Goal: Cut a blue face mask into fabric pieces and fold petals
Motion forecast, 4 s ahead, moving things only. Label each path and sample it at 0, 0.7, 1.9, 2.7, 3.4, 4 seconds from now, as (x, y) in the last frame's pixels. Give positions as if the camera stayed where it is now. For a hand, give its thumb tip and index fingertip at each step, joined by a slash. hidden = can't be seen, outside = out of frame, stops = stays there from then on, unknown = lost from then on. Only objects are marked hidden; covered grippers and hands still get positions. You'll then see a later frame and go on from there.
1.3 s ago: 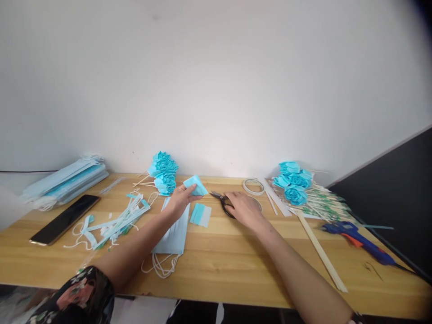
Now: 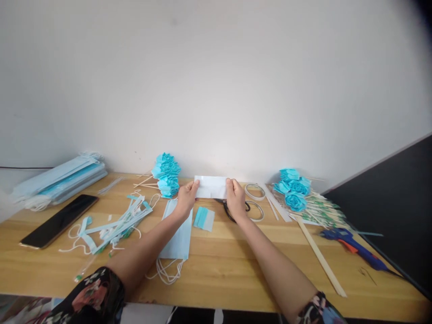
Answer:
folded blue mask fabric piece: (211, 187) (214, 189) (212, 191) (211, 191) (210, 194) (208, 197)
left hand: (200, 179)/(199, 190) (205, 187)/(202, 190) (202, 184)/(199, 190) (200, 183)/(198, 190) (202, 187)/(199, 192) (209, 191)/(208, 195)
right hand: (229, 179)/(232, 191) (231, 181)/(230, 189) (230, 182)/(229, 191) (227, 183)/(227, 192) (220, 185)/(222, 191) (213, 190)/(211, 196)

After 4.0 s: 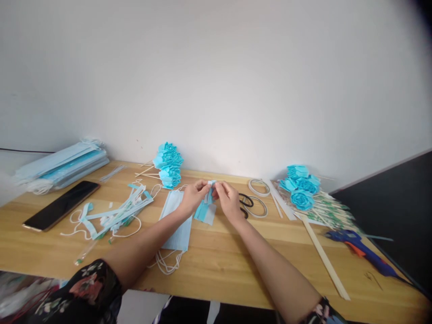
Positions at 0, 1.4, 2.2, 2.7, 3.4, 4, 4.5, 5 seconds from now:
folded blue mask fabric piece: (211, 191) (215, 188) (214, 190) (213, 186) (210, 186) (206, 180) (207, 181) (212, 186)
left hand: (212, 184)/(211, 189) (211, 186)/(210, 190) (212, 187)/(212, 190) (209, 183)/(208, 185) (209, 181)/(205, 184) (204, 178)/(204, 180) (206, 179)/(205, 180) (215, 188)/(213, 186)
right hand: (216, 184)/(213, 190) (222, 180)/(220, 182) (213, 187)/(214, 183) (219, 186)/(219, 175) (219, 188)/(217, 174) (216, 186)/(215, 173) (215, 187)/(212, 177) (214, 186)/(216, 188)

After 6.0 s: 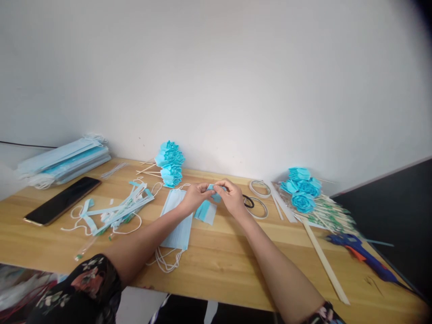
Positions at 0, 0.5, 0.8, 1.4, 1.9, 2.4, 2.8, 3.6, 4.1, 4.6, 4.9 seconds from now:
black-handled scissors: (245, 202) (245, 202) (245, 202) (245, 202) (245, 202) (245, 202) (245, 202) (234, 186) (227, 197) (226, 201) (225, 202)
folded blue mask fabric piece: (213, 190) (212, 185) (211, 183) (209, 184) (212, 187) (211, 189) (205, 180) (199, 176) stops
left hand: (218, 192)/(216, 193) (215, 187)/(216, 187) (212, 184)/(215, 183) (212, 184)/(213, 183) (215, 186)/(215, 186) (215, 189)/(215, 186) (208, 181)/(207, 179) (202, 177)/(200, 176) (199, 176)/(198, 175) stops
right hand: (215, 186)/(215, 189) (213, 188)/(214, 178) (214, 188)/(215, 176) (216, 186)/(217, 175) (216, 185)/(215, 177) (220, 183)/(219, 175) (232, 183)/(227, 180) (228, 187)/(225, 180) (228, 193)/(213, 192) (224, 196)/(210, 198) (224, 197)/(209, 199)

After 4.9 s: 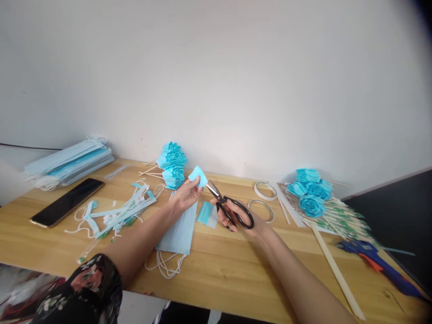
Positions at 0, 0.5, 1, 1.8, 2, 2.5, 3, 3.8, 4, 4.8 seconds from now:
folded blue mask fabric piece: (198, 176) (204, 181) (206, 181) (206, 181) (206, 181) (207, 182) (206, 181) (205, 184) stops
left hand: (201, 177)/(199, 175) (208, 181)/(206, 181) (209, 182)/(209, 183) (209, 182)/(208, 182) (209, 182)/(208, 182) (209, 182)/(207, 184) (207, 181)/(206, 180) (209, 182)/(210, 182) stops
right hand: (227, 201)/(212, 202) (228, 198)/(212, 201) (228, 196)/(214, 197) (226, 196)/(215, 198) (226, 196)/(214, 198) (226, 197)/(215, 198) (226, 197)/(214, 199) (227, 200)/(218, 186) stops

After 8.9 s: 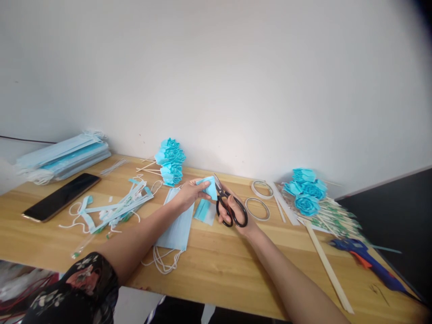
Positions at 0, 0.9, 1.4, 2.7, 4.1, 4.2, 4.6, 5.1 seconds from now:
black-handled scissors: (226, 202) (242, 193) hidden (258, 204) stops
folded blue mask fabric piece: (209, 186) (206, 185) (207, 185) (219, 192) stops
left hand: (211, 183)/(214, 185) (208, 181)/(209, 184) (209, 182)/(210, 184) (219, 190)/(217, 194) (216, 188)/(211, 197) (215, 188)/(214, 193) (211, 184)/(217, 183) (216, 191)/(217, 177)
right hand: (230, 194)/(215, 184) (243, 184)/(232, 176) unknown

